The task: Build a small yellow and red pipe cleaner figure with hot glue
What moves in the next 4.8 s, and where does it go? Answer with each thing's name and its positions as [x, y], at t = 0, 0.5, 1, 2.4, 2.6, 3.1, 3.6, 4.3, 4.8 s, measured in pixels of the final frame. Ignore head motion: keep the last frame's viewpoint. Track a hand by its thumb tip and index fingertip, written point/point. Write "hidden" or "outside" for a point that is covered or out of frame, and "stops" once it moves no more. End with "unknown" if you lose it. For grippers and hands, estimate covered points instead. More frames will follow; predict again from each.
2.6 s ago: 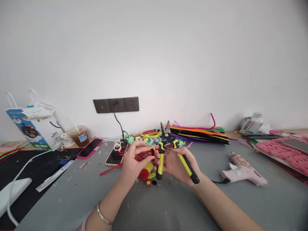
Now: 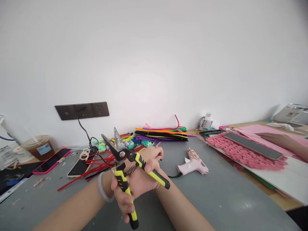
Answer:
yellow and black cutters: [127, 159] [125, 151] [119, 155] [117, 169] [117, 169] [116, 170] [115, 170] stops
small black pipe cleaner piece: hidden [114, 152] [103, 147] [103, 148] [104, 149] hidden hidden hidden hidden
left hand: [131, 199]/[124, 219] [113, 151]/[115, 150] [101, 148]/[102, 149] [102, 150]/[103, 151] [101, 152]/[102, 153] [103, 154]/[105, 156] [102, 155]/[104, 158] [103, 157]/[102, 160] [106, 152]/[106, 150]

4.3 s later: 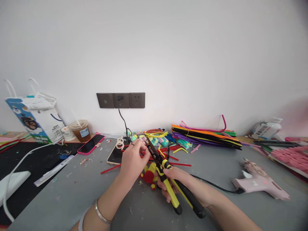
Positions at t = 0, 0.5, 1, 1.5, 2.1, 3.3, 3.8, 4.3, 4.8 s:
yellow and black cutters: [165, 169] [164, 169] [164, 171] [163, 176] [163, 179] [165, 174] [179, 154] [179, 158] [178, 153]
left hand: [144, 150]/[144, 153] [148, 145]/[147, 142] [150, 145]/[147, 148] [149, 150]/[145, 150] [149, 152]/[146, 150] [148, 147]/[144, 149] [148, 144]/[144, 148] [154, 148]/[150, 154] [158, 149]/[154, 152]
right hand: [162, 168]/[165, 186] [162, 169]/[163, 177] [161, 175]/[163, 184] [162, 179]/[163, 191] [158, 193]/[157, 187] [165, 185]/[155, 177] [183, 160]/[168, 157] [176, 162]/[176, 152] [168, 152]/[169, 148]

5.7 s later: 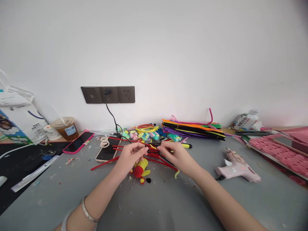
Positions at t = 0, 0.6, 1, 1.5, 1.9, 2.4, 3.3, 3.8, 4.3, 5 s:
left hand: [151, 147]/[147, 152] [150, 149]/[147, 154] [153, 152]/[150, 159] [157, 167]/[156, 164] [154, 158]/[154, 158] [155, 160]/[155, 163] [149, 153]/[150, 158] [148, 153]/[149, 158] [150, 154]/[151, 159] [152, 157]/[151, 160]
right hand: [157, 147]/[165, 156] [158, 152]/[153, 153] [154, 153]/[156, 156] [160, 146]/[162, 150] [156, 154]/[157, 157] [158, 158]/[159, 161] [155, 154]/[152, 153] [156, 154]/[152, 156] [154, 156]/[153, 157] [155, 156]/[156, 158]

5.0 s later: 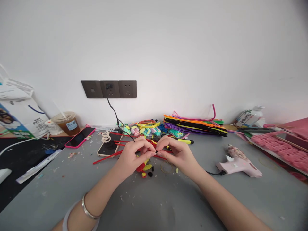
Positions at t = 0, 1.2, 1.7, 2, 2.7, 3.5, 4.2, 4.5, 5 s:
yellow and red pipe cleaner figure: [143, 167] [142, 155] [147, 150] [147, 150] [146, 154] [138, 158] [143, 165] [146, 167] [146, 167]
small black pipe cleaner piece: [156, 152] [152, 153] [151, 152] [152, 152] hidden hidden [144, 164] stops
small black pipe cleaner piece: [153, 169] [153, 169] [153, 169] [153, 169] [153, 169] [153, 170] [153, 154] [152, 152] [153, 150]
left hand: [154, 151]/[153, 154] [139, 158]/[138, 156] [145, 155]/[146, 150] [146, 155]/[147, 150] [140, 156]/[145, 154] [132, 161]/[136, 158] [142, 165]/[145, 158] [148, 151]/[148, 149] [146, 144]/[147, 147]
right hand: [157, 151]/[158, 152] [154, 150]/[155, 153] [155, 151]/[154, 155] [154, 152]/[155, 154] [166, 138]/[164, 137] [154, 170]/[152, 171] [155, 152]/[153, 154] [155, 150]/[155, 145] [160, 144]/[159, 145]

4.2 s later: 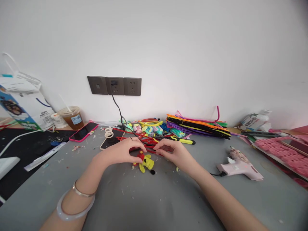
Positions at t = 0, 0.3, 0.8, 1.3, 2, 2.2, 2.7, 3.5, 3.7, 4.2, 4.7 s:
small black pipe cleaner piece: [154, 151] [154, 149] [155, 147] [156, 145] [159, 144] [159, 144] [159, 146] stops
left hand: [143, 161]/[146, 155] [150, 148]/[150, 146] [148, 141]/[149, 144] [151, 143]/[152, 146] [154, 146]/[156, 149] [154, 145]/[155, 148] [156, 146]/[158, 148] [158, 148]/[158, 149] [158, 148]/[158, 150] [156, 146]/[158, 147] [158, 148]/[159, 149]
right hand: [157, 150]/[155, 151] [156, 148]/[157, 142] [162, 142]/[161, 143] [159, 145]/[157, 145] [162, 142]/[161, 146] stops

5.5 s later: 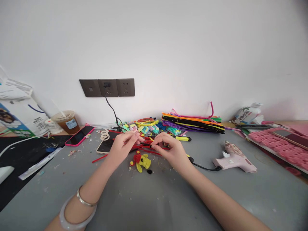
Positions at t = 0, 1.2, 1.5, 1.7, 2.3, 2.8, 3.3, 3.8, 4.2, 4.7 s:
yellow and red pipe cleaner figure: [141, 160] [140, 160] [140, 159] [140, 159] [141, 157] [141, 153] [139, 146] stops
small black pipe cleaner piece: [142, 160] hidden hidden [142, 161] [142, 160] [142, 155] [141, 150] hidden hidden hidden
small black pipe cleaner piece: [151, 145] [143, 157] [143, 156] hidden hidden hidden [144, 148] [145, 158] [145, 167] [145, 167]
left hand: [139, 134]/[144, 142] [137, 163]/[142, 158] [138, 164]/[141, 158] [138, 163]/[142, 157] [141, 160]/[141, 154] [142, 156]/[142, 150] [140, 147]/[138, 143] [142, 148]/[141, 144] [141, 144]/[139, 139] [142, 143]/[139, 142]
right hand: [153, 144]/[152, 147] [145, 156]/[145, 159] [147, 156]/[145, 157] [151, 147]/[148, 151] [152, 150]/[151, 153] [148, 154]/[148, 155] [149, 153]/[150, 156] [149, 154]/[150, 157] [147, 154]/[153, 152] [148, 151]/[149, 155]

